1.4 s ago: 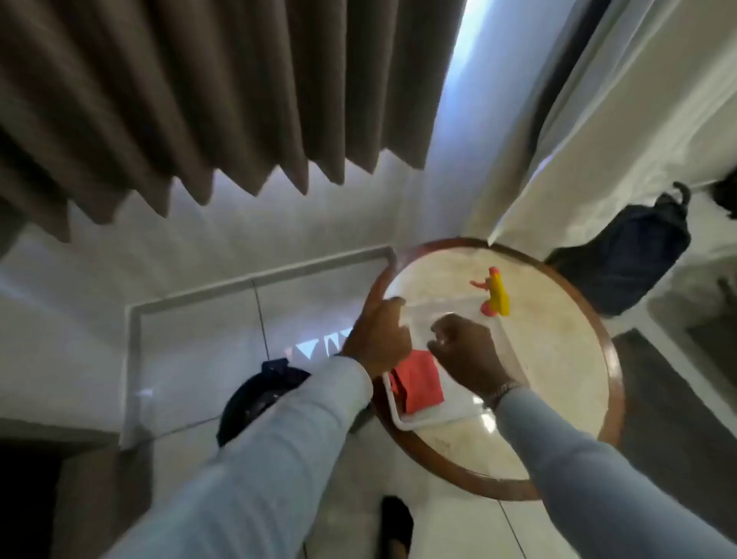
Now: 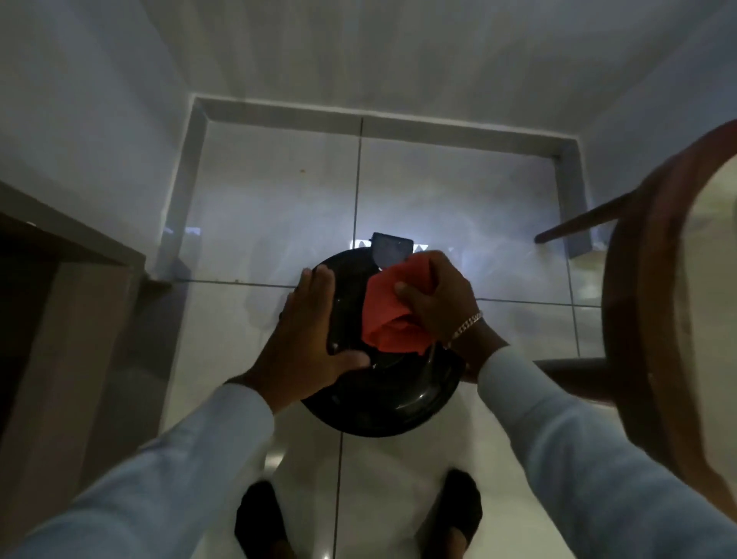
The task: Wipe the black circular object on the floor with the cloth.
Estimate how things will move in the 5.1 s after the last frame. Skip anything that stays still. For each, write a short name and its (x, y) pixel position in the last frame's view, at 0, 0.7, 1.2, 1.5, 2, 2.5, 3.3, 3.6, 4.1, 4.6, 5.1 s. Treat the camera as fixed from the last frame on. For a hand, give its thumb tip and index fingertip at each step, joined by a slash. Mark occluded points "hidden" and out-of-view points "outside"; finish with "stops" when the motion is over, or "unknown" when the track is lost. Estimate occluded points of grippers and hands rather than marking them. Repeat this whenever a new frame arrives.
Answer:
red cloth: (398, 305) (419, 321) (395, 295) (422, 351) (355, 383) (360, 382) (327, 332) (339, 398) (319, 280) (362, 411) (340, 397)
left hand: (369, 356)/(330, 266) (356, 396)/(346, 277) (357, 395)/(347, 277) (358, 394)/(345, 278) (328, 349)/(326, 276) (394, 419)/(386, 354) (364, 353)/(352, 302) (371, 419)/(367, 371) (349, 283)/(337, 247) (400, 431)/(387, 377) (366, 378)/(321, 373)
right hand: (397, 288)/(410, 264) (385, 336)/(407, 294) (371, 320)/(375, 281) (377, 352)/(415, 321) (359, 373)/(379, 357) (409, 306)/(421, 277) stops

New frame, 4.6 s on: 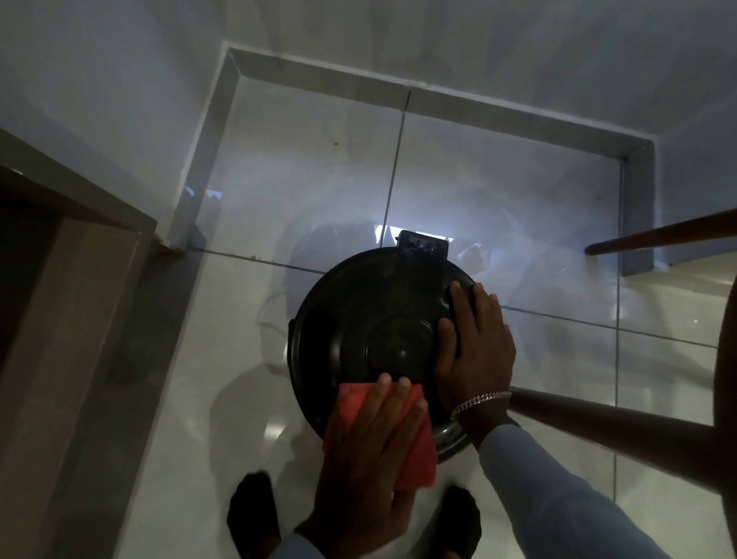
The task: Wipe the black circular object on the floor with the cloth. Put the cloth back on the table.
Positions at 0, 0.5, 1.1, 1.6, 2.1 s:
red cloth: (382, 433) (358, 416) (309, 369) (547, 504) hidden
left hand: (427, 468)/(418, 401) (393, 400)/(341, 384) (324, 364)/(277, 346) (607, 491)/(484, 408) unknown
right hand: (444, 321)/(460, 287) (445, 321)/(461, 287) (454, 319)/(473, 285) (470, 317)/(468, 296) unknown

